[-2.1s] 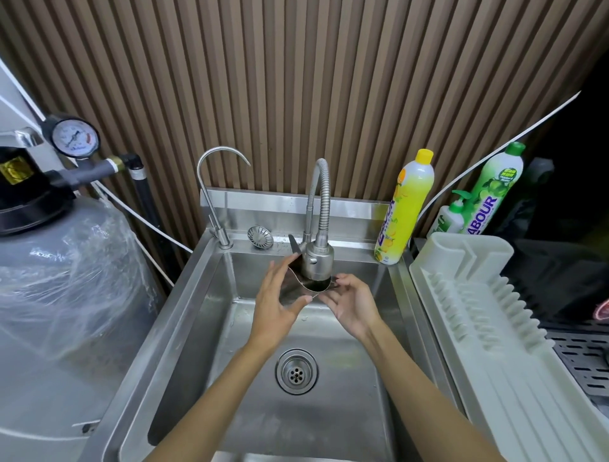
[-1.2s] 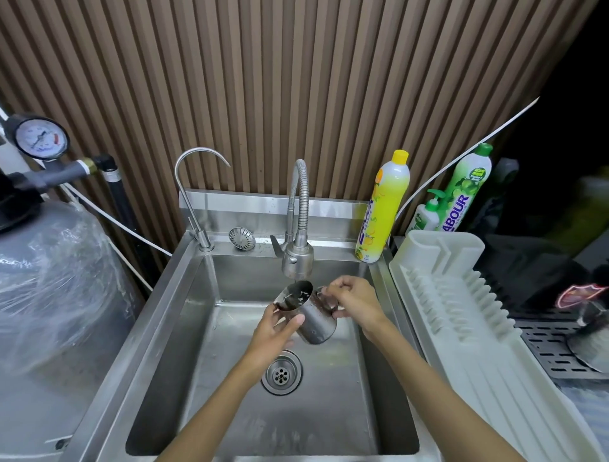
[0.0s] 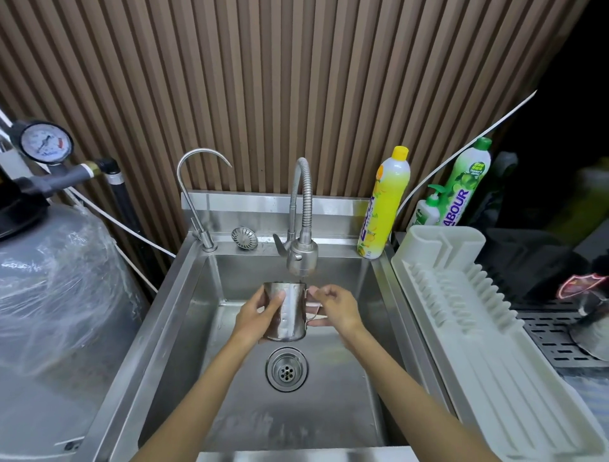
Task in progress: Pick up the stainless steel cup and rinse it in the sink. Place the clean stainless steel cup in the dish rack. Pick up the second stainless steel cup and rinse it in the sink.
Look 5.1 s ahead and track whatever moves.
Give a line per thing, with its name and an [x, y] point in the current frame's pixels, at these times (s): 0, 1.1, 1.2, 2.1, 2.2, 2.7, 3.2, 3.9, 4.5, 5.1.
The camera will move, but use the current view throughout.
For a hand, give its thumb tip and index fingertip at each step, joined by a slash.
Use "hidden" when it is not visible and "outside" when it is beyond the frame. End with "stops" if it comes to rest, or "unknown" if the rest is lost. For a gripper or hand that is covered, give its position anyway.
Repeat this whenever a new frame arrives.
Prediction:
small stainless steel cup with handle: [285, 311] [299, 307] [299, 307] [465, 254] [472, 258] [463, 274] stops
stainless steel cup with handle: hidden outside outside outside outside outside outside outside [608, 337] [502, 303]
left hand: [284, 291]/[282, 286] [305, 284]/[298, 282] [305, 283]/[296, 286] [446, 257]/[451, 236] [452, 262]/[457, 239] [451, 283]/[448, 261] [468, 293]/[455, 262] [606, 329]/[608, 301] outside [521, 281]/[503, 285]
right hand: [311, 289]/[316, 297] [318, 295]/[329, 286] [305, 308]/[313, 283] [454, 263]/[477, 254] [462, 265]/[485, 260] [455, 280]/[475, 272] [451, 295]/[479, 273] outside [600, 324]/outside [518, 319]/[503, 269]

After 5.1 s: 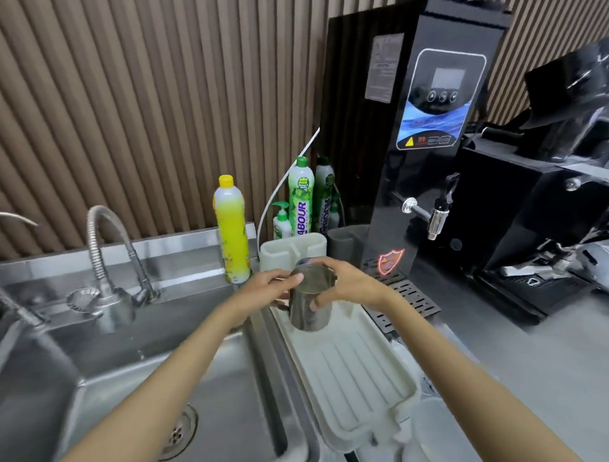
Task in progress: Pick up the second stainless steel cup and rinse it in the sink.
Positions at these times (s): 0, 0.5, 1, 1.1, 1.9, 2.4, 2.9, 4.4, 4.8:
stainless steel cup with handle: [311, 297] [170, 360] [153, 370] [149, 368] [129, 359] [130, 349] [128, 355] [133, 332] [115, 354]
left hand: [306, 277]/[302, 283] [123, 353]/[131, 371] [124, 371]/[119, 367] [113, 378]/[103, 376] [92, 369]/[85, 371] [105, 362]/[104, 368] [109, 381]/[88, 350] [137, 354]/[101, 316] [124, 352]/[81, 324]
right hand: [309, 310]/[304, 268] [155, 380]/[153, 328] [124, 399]/[158, 339] [118, 397]/[153, 338] [105, 389]/[127, 330] [104, 352]/[96, 373] [142, 362]/[128, 366] [158, 338]/[147, 336] [142, 346]/[129, 355]

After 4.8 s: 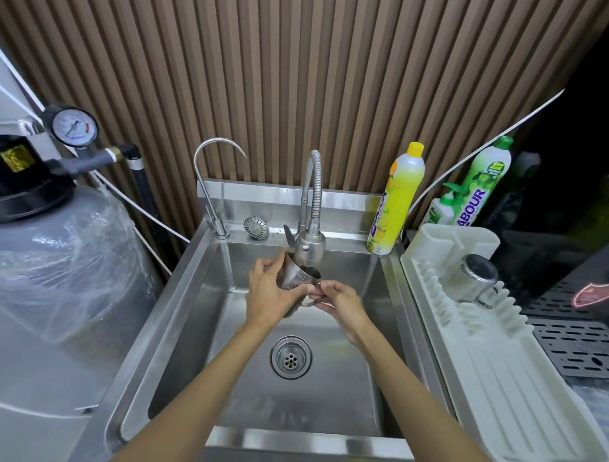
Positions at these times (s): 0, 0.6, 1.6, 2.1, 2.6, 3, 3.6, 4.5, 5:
stainless steel cup with handle: [297, 281] [326, 286] [302, 297] [318, 279] [308, 279] [312, 302] [313, 273] [324, 295] [307, 272]
left hand: [317, 285]/[284, 248] [328, 294]/[314, 279] [315, 285]/[285, 266] [328, 296]/[304, 268] [318, 293]/[299, 262] [318, 293]/[294, 283] [331, 288]/[298, 258] [338, 305]/[309, 288] [321, 297]/[300, 254]
right hand: [322, 285]/[313, 288] [343, 270]/[340, 272] [326, 277]/[326, 283] [342, 277]/[340, 277] [330, 287]/[324, 281] [335, 279]/[328, 276] [339, 276]/[333, 264] [349, 285]/[337, 275] [332, 293]/[327, 274]

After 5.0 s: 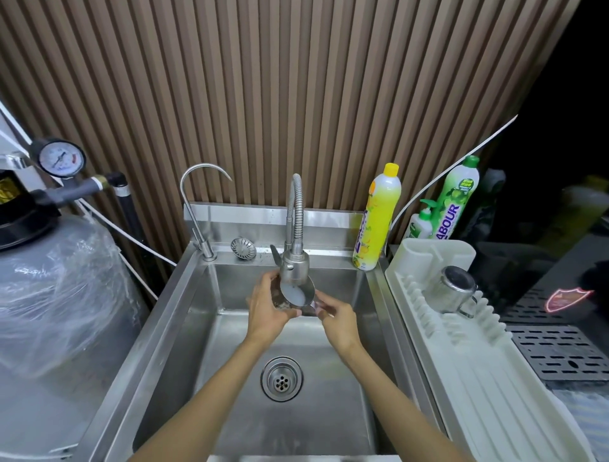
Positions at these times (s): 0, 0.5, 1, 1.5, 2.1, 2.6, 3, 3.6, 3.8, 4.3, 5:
stainless steel cup with handle: [293, 291] [287, 315] [312, 295] [294, 298] [304, 329] [301, 295] [283, 295] [296, 325] [308, 315] [318, 311] [318, 285]
left hand: [307, 316]/[286, 274] [309, 317]/[278, 293] [325, 312]/[294, 295] [308, 318]/[281, 283] [318, 311]/[286, 305] [312, 310]/[282, 285] [294, 312]/[270, 275] [303, 323]/[282, 300] [306, 321]/[287, 304] [291, 332]/[289, 310] [291, 326]/[290, 312]
right hand: [318, 310]/[313, 292] [310, 312]/[299, 299] [329, 294]/[319, 285] [319, 320]/[312, 299] [339, 307]/[322, 301] [331, 293]/[317, 280] [305, 310]/[298, 294] [314, 310]/[311, 309] [315, 298]/[319, 298] [315, 314]/[305, 303] [322, 330]/[311, 313]

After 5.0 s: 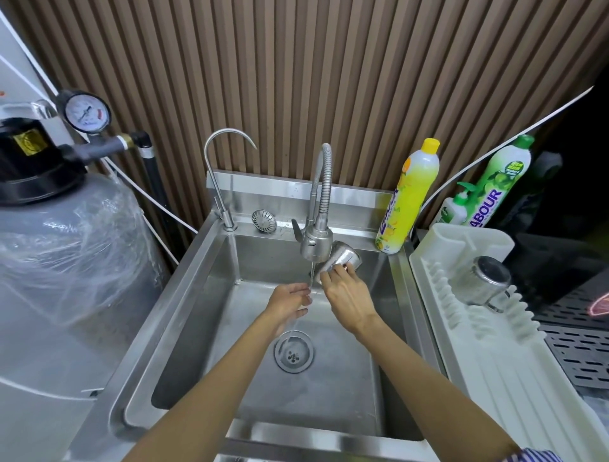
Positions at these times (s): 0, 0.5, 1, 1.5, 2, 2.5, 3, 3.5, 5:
stainless steel cup with handle: [340, 263] [314, 284] [308, 269] [312, 306] [322, 270] [306, 269] [333, 289] [314, 265] [309, 273]
left hand: [309, 302]/[308, 288] [322, 300]/[309, 268] [315, 284]/[297, 241] [328, 294]/[302, 289] [339, 292]/[321, 263] [317, 287]/[296, 244] [335, 290]/[322, 278] [319, 281]/[300, 243] [314, 291]/[299, 257]
right hand: [341, 309]/[331, 291] [333, 288]/[338, 287] [324, 283]/[324, 278] [343, 287]/[335, 287] [349, 269]/[343, 264] [326, 288]/[319, 278] [352, 272]/[343, 267] [339, 281]/[333, 267] [333, 294]/[326, 279]

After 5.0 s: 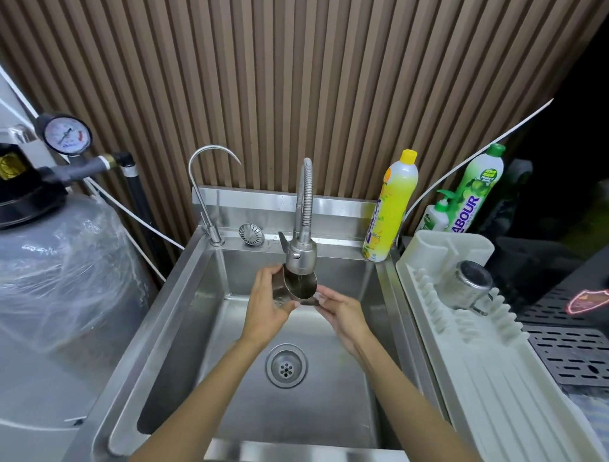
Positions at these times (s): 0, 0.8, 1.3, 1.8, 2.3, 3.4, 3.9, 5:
stainless steel cup with handle: [296, 286] [323, 308] [295, 277] [291, 304] [309, 295] [312, 317] [298, 283] [314, 299]
left hand: [300, 304]/[285, 270] [326, 312]/[304, 298] [308, 295]/[282, 256] [309, 300]/[280, 273] [314, 302]/[300, 280] [314, 314]/[303, 295] [316, 302]/[295, 263] [316, 314]/[301, 285]
right hand: [320, 306]/[313, 291] [343, 291]/[335, 286] [321, 295]/[315, 280] [323, 307]/[313, 299] [334, 294]/[319, 280] [336, 304]/[324, 312] [329, 295]/[319, 277] [340, 298]/[327, 285]

